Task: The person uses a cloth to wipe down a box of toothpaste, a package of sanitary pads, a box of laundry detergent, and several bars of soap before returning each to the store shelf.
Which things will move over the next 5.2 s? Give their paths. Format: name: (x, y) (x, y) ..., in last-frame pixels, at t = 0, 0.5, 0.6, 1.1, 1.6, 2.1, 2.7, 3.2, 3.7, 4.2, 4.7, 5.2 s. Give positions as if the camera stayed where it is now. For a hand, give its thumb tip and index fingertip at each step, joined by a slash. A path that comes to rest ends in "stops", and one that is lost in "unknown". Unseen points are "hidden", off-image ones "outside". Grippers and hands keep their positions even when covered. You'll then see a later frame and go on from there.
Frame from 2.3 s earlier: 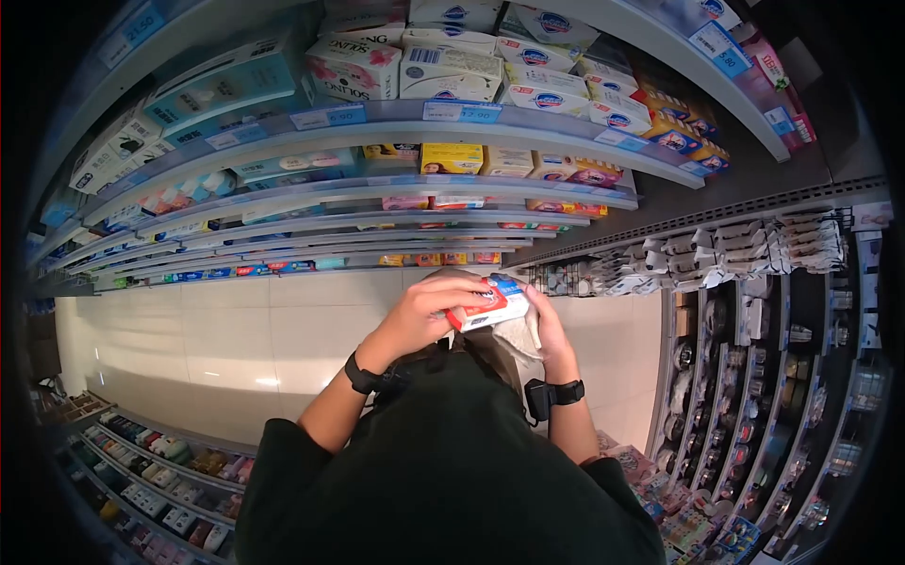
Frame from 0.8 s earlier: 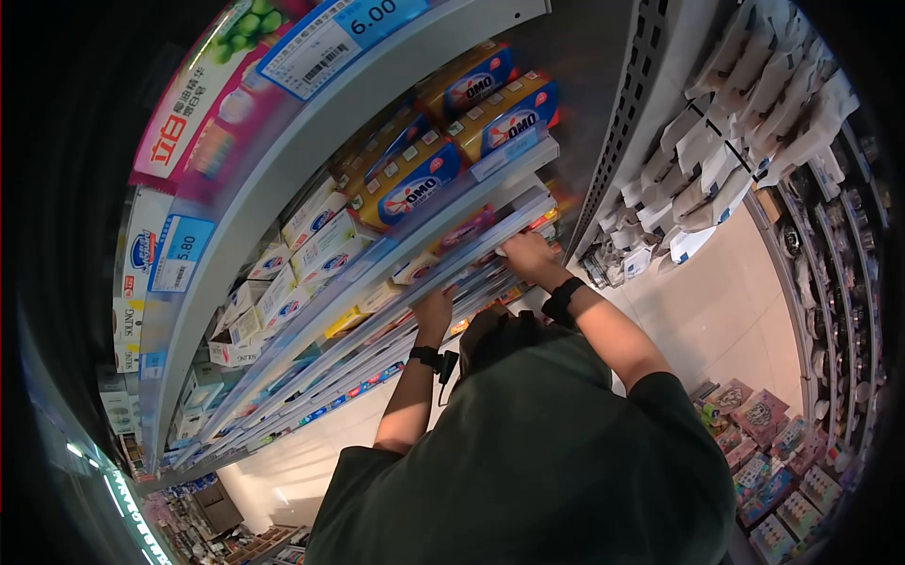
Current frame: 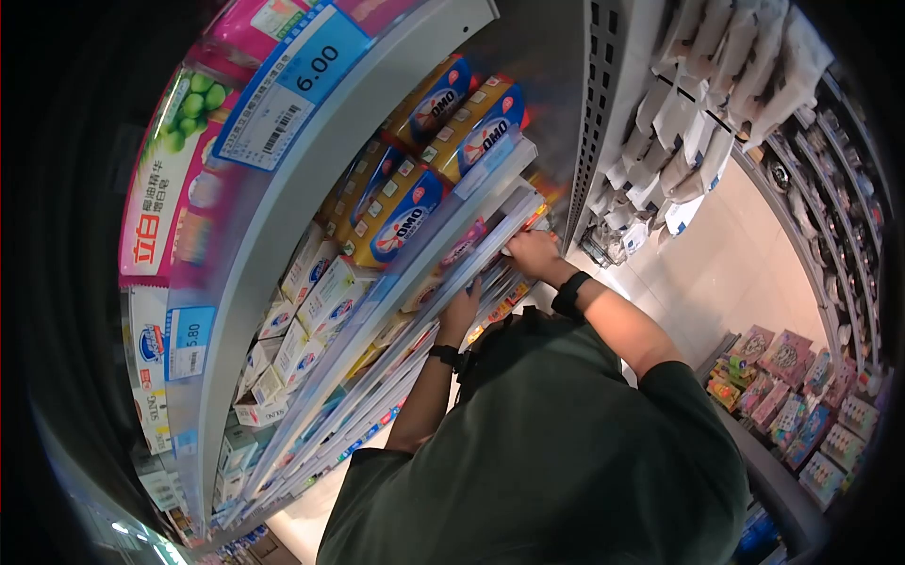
white cloth: (508, 251) (508, 252) (514, 245) (517, 242) (521, 239) (527, 246) (523, 290) (522, 289) (533, 299) (551, 320) (544, 342) (486, 334)
yellow and pink OMO soap pack: hidden (496, 257) (496, 257) (496, 257) (496, 257) (496, 257) (495, 257) (491, 265) (492, 270) (516, 305) (503, 328) (472, 341)
left hand: (481, 279)/(466, 265) (489, 277)/(477, 271) (488, 277)/(477, 269) (483, 275)/(472, 265) (485, 276)/(472, 266) (486, 275)/(471, 265) (486, 277)/(470, 267) (495, 288)/(478, 267) (494, 286)/(474, 267) (524, 345)/(508, 292) (508, 357)/(495, 296) (450, 338)/(481, 325)
right hand: (510, 262)/(508, 245) (513, 264)/(505, 244) (518, 259)/(512, 233) (521, 250)/(536, 206) (515, 250)/(534, 208) (524, 257)/(528, 227) (510, 272)/(507, 244) (510, 269)/(510, 249) (508, 282)/(515, 255) (532, 294)/(527, 289) (525, 310)/(521, 319) (482, 340)/(480, 317)

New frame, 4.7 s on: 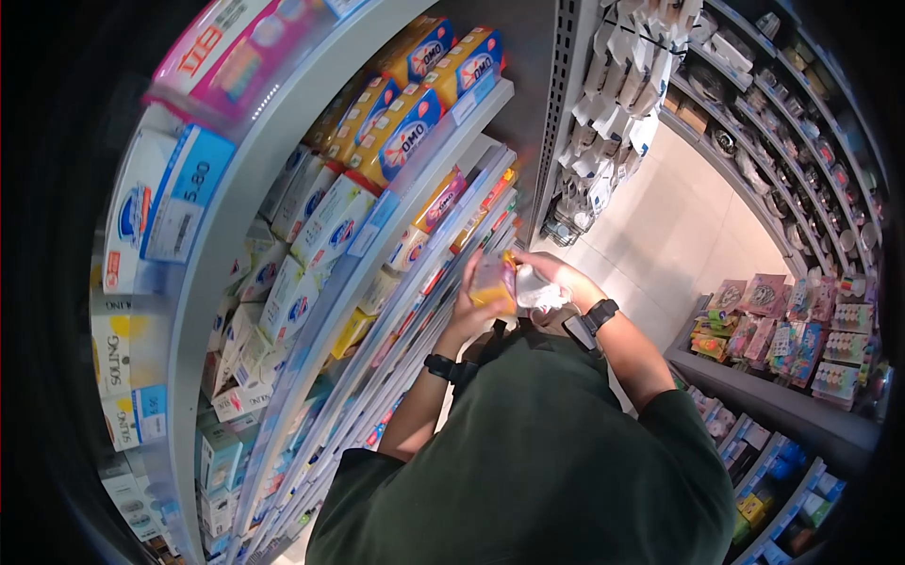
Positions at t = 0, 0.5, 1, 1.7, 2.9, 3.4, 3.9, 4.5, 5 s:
white cloth: (536, 291) (480, 285) (476, 325) (593, 377) (655, 350) (611, 349) (550, 302) (519, 287) (543, 296)
yellow and pink OMO soap pack: (493, 282) (462, 304) (455, 344) (560, 403) (653, 427) (566, 356) (505, 339) (493, 318) (496, 289)
left hand: (506, 304)/(481, 252) (441, 302)/(469, 286) (435, 348)/(456, 322) (560, 416)/(542, 386) (656, 444)/(653, 403) (528, 363)/(521, 316) (453, 349)/(489, 309) (448, 328)/(480, 288) (509, 308)/(470, 271)
right hand: (513, 260)/(509, 274) (476, 292)/(471, 268) (486, 347)/(470, 319) (592, 396)/(581, 364) (661, 357)/(641, 352) (596, 365)/(590, 331) (553, 314)/(537, 280) (519, 304)/(499, 275) (517, 261)/(502, 273)

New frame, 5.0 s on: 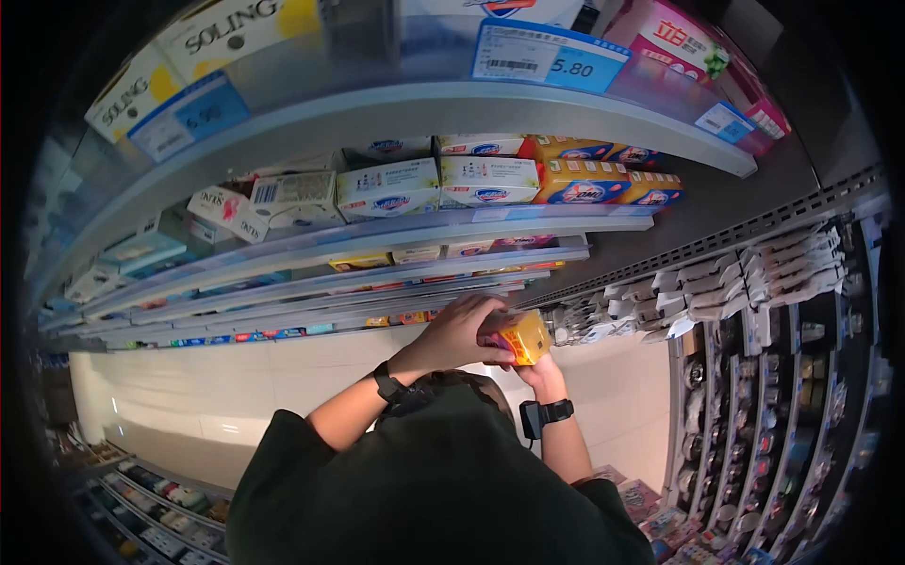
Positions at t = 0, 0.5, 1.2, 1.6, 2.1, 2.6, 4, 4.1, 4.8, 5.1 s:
white cloth: (518, 367) (504, 324) (573, 360) (573, 369) (570, 378) (568, 396) (568, 367) (572, 365) (577, 375) (575, 377)
yellow and pink OMO soap pack: (515, 336) (481, 301) (500, 277) (508, 270) (514, 266) (498, 268) (498, 268) hidden hidden hidden
left hand: (509, 357)/(504, 305) (487, 322)/(481, 279) (511, 290)/(505, 263) (520, 276)/(506, 263) (513, 278)/(506, 262) (469, 319)/(470, 284) (560, 294)/(568, 268) (553, 283)/(556, 259) (552, 268)/(550, 256) (553, 270)/(549, 256)
right hand: (524, 327)/(504, 324) (509, 312)/(501, 310) (586, 361)/(581, 353) (587, 369)/(582, 361) (587, 380)/(581, 371) (581, 394)/(577, 386) (577, 366)/(572, 358) (582, 363)/(577, 354) (586, 373)/(583, 363) (583, 377)/(581, 367)

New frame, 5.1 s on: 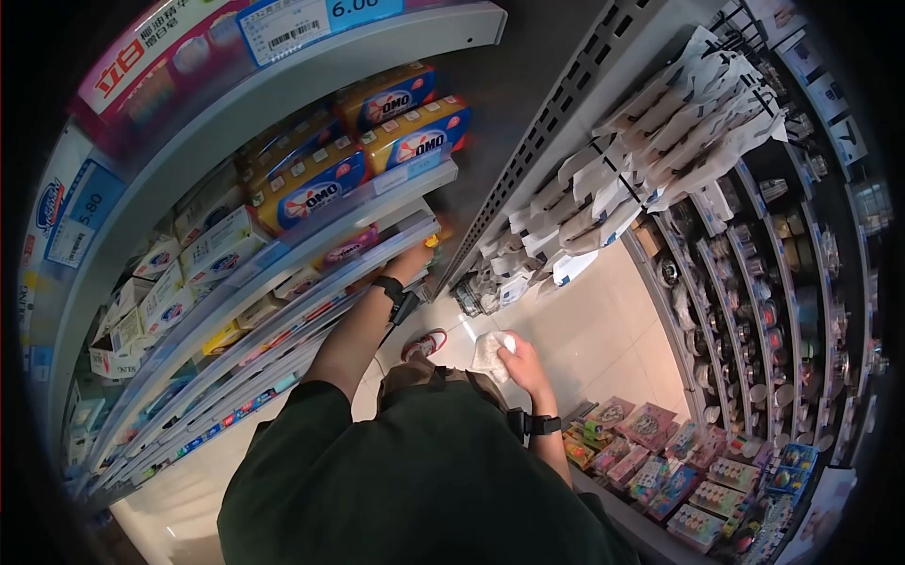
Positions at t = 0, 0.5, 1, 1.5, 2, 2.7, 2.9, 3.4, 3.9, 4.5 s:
white cloth: (492, 353) (492, 358) (503, 350) (482, 298) (476, 328) (491, 317) (492, 303) (492, 328) (475, 315) (464, 347)
yellow and pink OMO soap pack: (431, 240) (428, 247) (436, 273) (459, 306) (423, 315) (455, 298) (455, 311) (453, 317) (426, 305) (459, 301)
left hand: (434, 248)/(425, 235) (432, 257)/(415, 239) (428, 297)/(439, 277) (459, 341)/(436, 294) (395, 349)/(369, 288) (467, 329)/(431, 286) (460, 327)/(444, 290) (451, 327)/(438, 282) (438, 296)/(423, 273) (473, 327)/(434, 266)
right hand: (501, 350)/(497, 339) (501, 353)/(499, 341) (511, 349)/(507, 344) (486, 307)/(473, 297) (459, 353)/(455, 324) (489, 309)/(477, 289) (485, 314)/(486, 283) (479, 320)/(468, 305) (467, 325)/(460, 301) (476, 310)/(458, 299)

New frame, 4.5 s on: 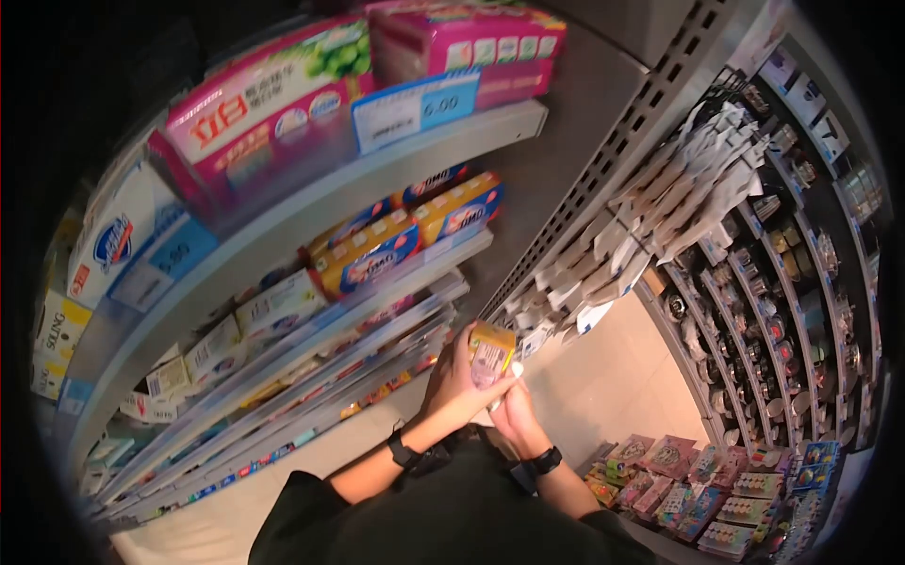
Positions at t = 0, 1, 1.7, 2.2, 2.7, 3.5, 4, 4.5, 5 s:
white cloth: (498, 395) (488, 400) (505, 407) (501, 415) (504, 414) (499, 417) (500, 418) (511, 417) (491, 410)
yellow and pink OMO soap pack: (491, 355) (462, 327) (460, 316) (453, 312) (451, 300) (441, 296) (447, 304) (439, 306) (439, 306)
left hand: (510, 377)/(471, 324) (461, 344)/(456, 310) (456, 335)/(447, 303) (452, 328)/(440, 305) (456, 313)/(445, 307) (442, 314)/(423, 323) (455, 316)/(441, 304) (457, 327)/(447, 301) (434, 355)/(435, 345)
right hand: (507, 362)/(489, 353) (484, 382)/(481, 372) (504, 385)/(502, 381) (498, 396)/(497, 391) (503, 396)/(502, 391) (496, 400)/(495, 394) (497, 399)/(496, 395) (510, 398)/(508, 392) (485, 391)/(482, 382)

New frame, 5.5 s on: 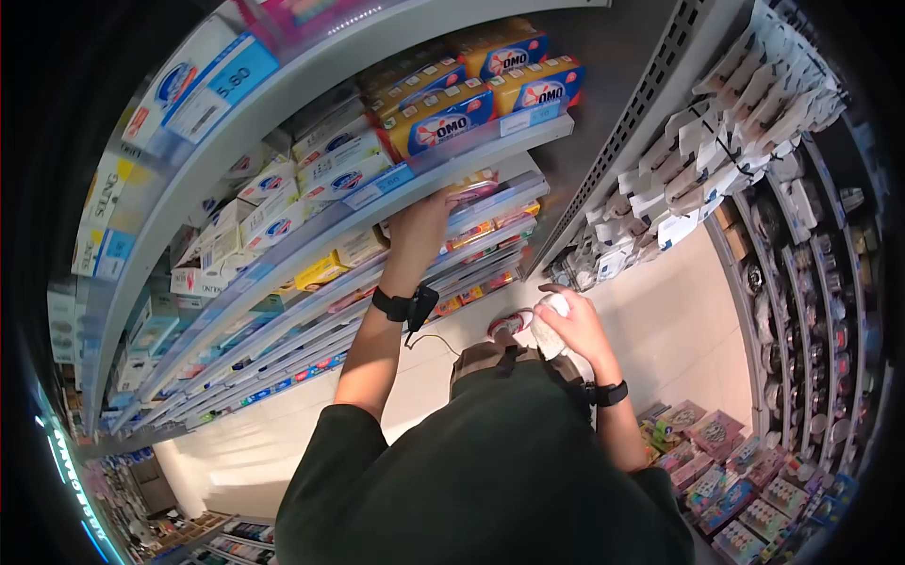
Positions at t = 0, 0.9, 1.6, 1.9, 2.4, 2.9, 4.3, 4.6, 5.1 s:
white cloth: (552, 328) (514, 409) (417, 489) (535, 473) (546, 517) outside outside outside outside
pink and purple OMO soap bar: (468, 188) (452, 379) (426, 434) (496, 497) (520, 527) (478, 524) (400, 555) (364, 541) (441, 542)
left hand: (450, 206)/(448, 182) (471, 422)/(414, 367) (426, 465)/(386, 451) (512, 516)/(467, 507) (525, 547)/(507, 524) (471, 552)/(455, 543) outside/(376, 560) outside/(364, 541) outside/(439, 535)
right hand: (540, 310)/(544, 291) (513, 350)/(489, 351) (454, 492)/(403, 494) (540, 477)/(526, 465) (536, 534)/(535, 508) outside outside/(402, 551) outside outside

